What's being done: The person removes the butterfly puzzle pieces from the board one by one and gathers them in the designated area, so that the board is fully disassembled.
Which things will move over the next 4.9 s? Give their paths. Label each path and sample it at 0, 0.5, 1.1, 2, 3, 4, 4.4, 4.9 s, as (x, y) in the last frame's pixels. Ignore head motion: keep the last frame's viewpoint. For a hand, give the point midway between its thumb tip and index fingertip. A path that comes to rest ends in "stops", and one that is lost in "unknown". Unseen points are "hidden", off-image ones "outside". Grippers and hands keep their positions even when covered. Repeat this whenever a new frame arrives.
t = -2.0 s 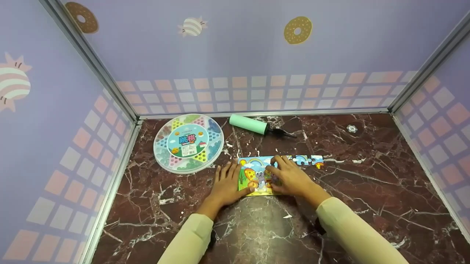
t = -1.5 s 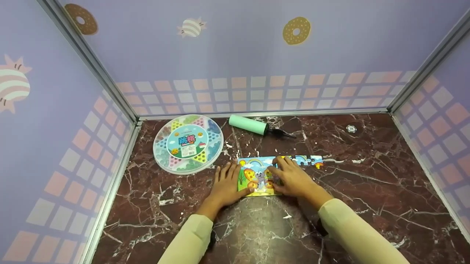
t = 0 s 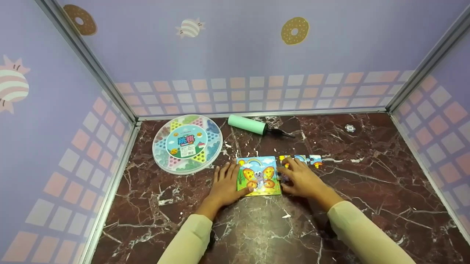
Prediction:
purple butterfly body puzzle piece: (281, 176) (283, 176) (288, 177) (299, 177) (304, 176) stops
right hand: (276, 173) (278, 174) (282, 175) (292, 175) (297, 175) stops

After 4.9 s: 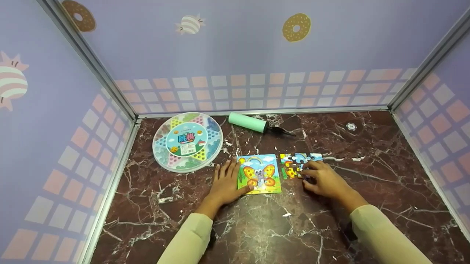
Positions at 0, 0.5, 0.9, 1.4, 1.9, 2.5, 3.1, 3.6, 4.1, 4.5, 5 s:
right hand: (298, 175) (299, 174) (298, 175) (299, 176) (298, 175) (296, 173) (286, 171) (277, 170) (272, 170) (269, 169) (264, 170)

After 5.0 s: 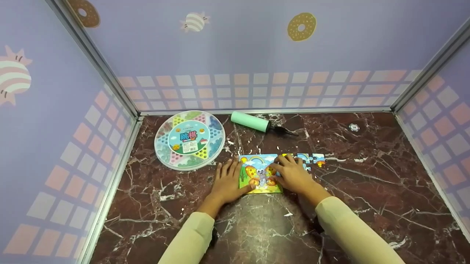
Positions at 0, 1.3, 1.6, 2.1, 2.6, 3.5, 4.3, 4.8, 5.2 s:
yellow wing puzzle piece: (272, 172) (272, 173) (271, 172) (271, 172) (271, 172) (272, 173) (277, 173) (288, 172) (298, 171)
right hand: (266, 170) (267, 170) (266, 170) (266, 171) (266, 171) (267, 172) (272, 170) (283, 170) (293, 169)

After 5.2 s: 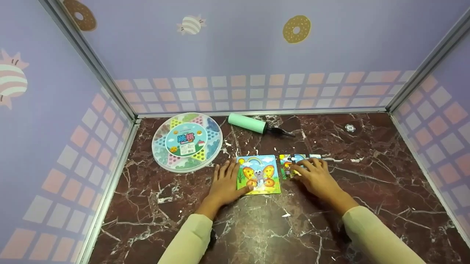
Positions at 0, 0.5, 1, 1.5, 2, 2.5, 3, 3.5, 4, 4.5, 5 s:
yellow wing puzzle piece: (295, 172) (312, 172) (318, 173) stops
right hand: (290, 169) (306, 168) (313, 172) (313, 172) (314, 171) (314, 171) (314, 171) (308, 169) (289, 166) (265, 170) (251, 180)

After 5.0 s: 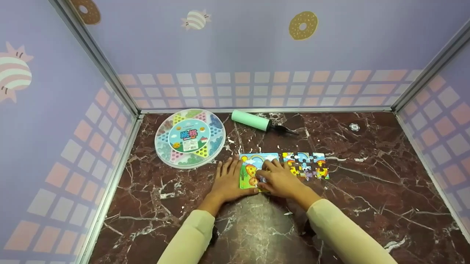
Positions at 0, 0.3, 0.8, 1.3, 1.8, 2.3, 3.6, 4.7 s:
green corner puzzle piece: (246, 185) (246, 185) (246, 185) (246, 185) (247, 185) (247, 184) (250, 181) (282, 181)
right hand: (254, 177) (251, 178) (248, 176) (247, 176) (247, 176) (248, 177) (249, 181) (281, 180)

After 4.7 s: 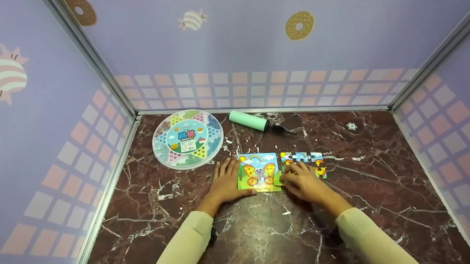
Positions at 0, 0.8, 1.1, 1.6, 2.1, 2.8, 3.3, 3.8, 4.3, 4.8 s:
green corner puzzle piece: (281, 180) (289, 186) (290, 186) (290, 186) (290, 186) (288, 186) hidden hidden hidden hidden
right hand: (279, 180) (289, 186) (289, 186) (289, 186) (288, 187) (275, 183) (261, 182) (256, 180) stops

